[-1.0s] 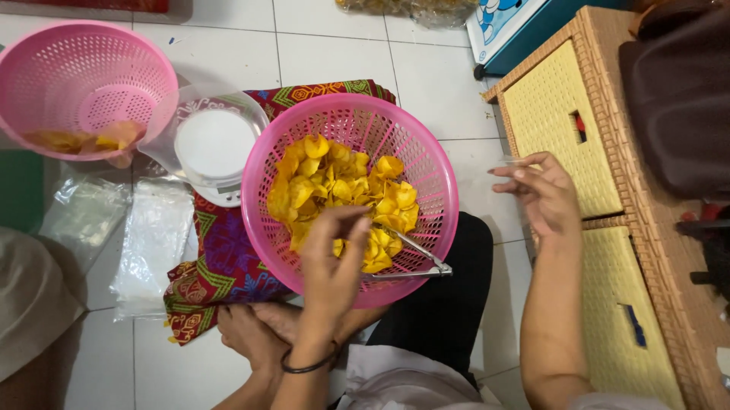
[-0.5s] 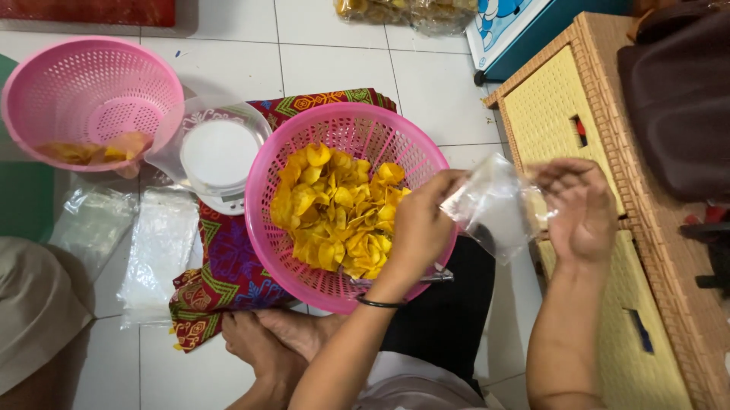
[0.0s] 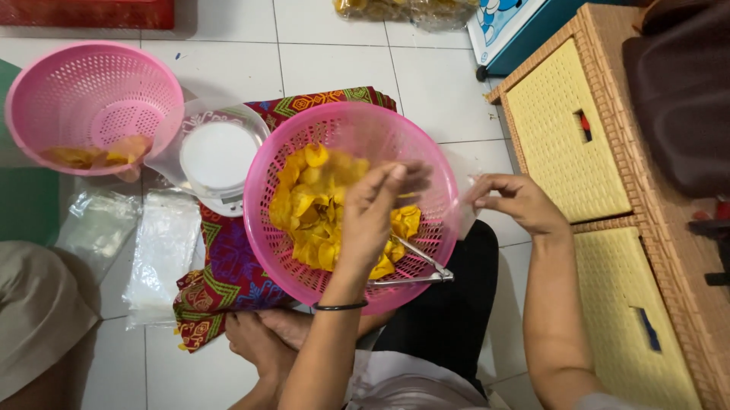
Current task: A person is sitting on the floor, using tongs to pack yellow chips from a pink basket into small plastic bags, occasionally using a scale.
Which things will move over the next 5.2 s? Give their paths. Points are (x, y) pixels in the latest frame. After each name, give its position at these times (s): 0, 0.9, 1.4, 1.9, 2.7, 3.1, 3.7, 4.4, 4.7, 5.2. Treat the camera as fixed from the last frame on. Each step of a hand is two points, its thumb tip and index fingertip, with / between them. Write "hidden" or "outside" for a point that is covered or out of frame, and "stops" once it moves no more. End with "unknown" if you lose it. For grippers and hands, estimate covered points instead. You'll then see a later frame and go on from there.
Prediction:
small clear plastic bag: (422, 182) (314, 183) (384, 210) (371, 214) (331, 235) (324, 240) (321, 248) (347, 242) (346, 237) (401, 196)
metal tongs: (416, 264) (416, 264) (416, 264) (416, 264) (392, 269) (383, 257) (375, 236) (396, 233) (404, 217) (454, 186)
left hand: (399, 168)/(416, 160) (338, 191)/(341, 177) (386, 228)/(393, 218) (326, 226)/(363, 197) (318, 237)/(314, 229) (295, 241)/(308, 239) (312, 243)/(319, 234) (312, 240)/(321, 223) (302, 237)/(313, 219) (360, 251)/(330, 207)
right hand: (474, 206)/(470, 202) (459, 155)/(469, 155) (436, 199)/(418, 156) (388, 223)/(385, 217) (384, 278)/(396, 237) (386, 282)/(392, 229) (381, 260)/(388, 207) (391, 259)/(387, 228) (390, 246)/(403, 243) (431, 190)/(421, 195)

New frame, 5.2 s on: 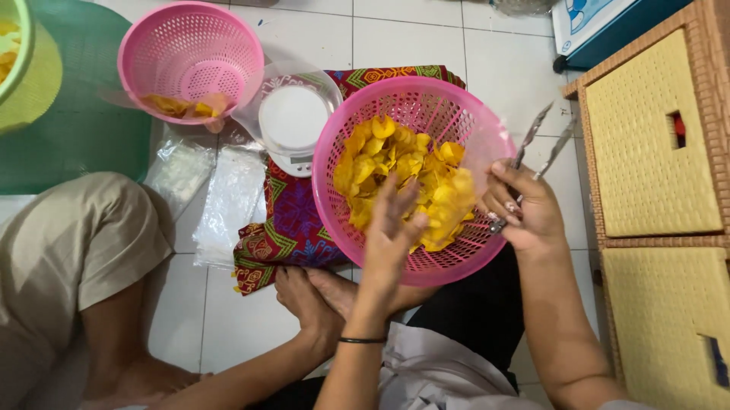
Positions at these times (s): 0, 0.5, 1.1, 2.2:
small clear plastic bag: (468, 171) (424, 165) (410, 171) (417, 212)
metal tongs: (529, 165) (525, 195) (470, 257) (512, 231)
left hand: (428, 215)/(398, 173) (404, 221)/(406, 193) (416, 228)/(415, 198) (407, 228)/(419, 227)
right hand: (501, 168)/(490, 172) (555, 185)/(484, 186) (502, 219)/(443, 265) (550, 221)/(473, 227)

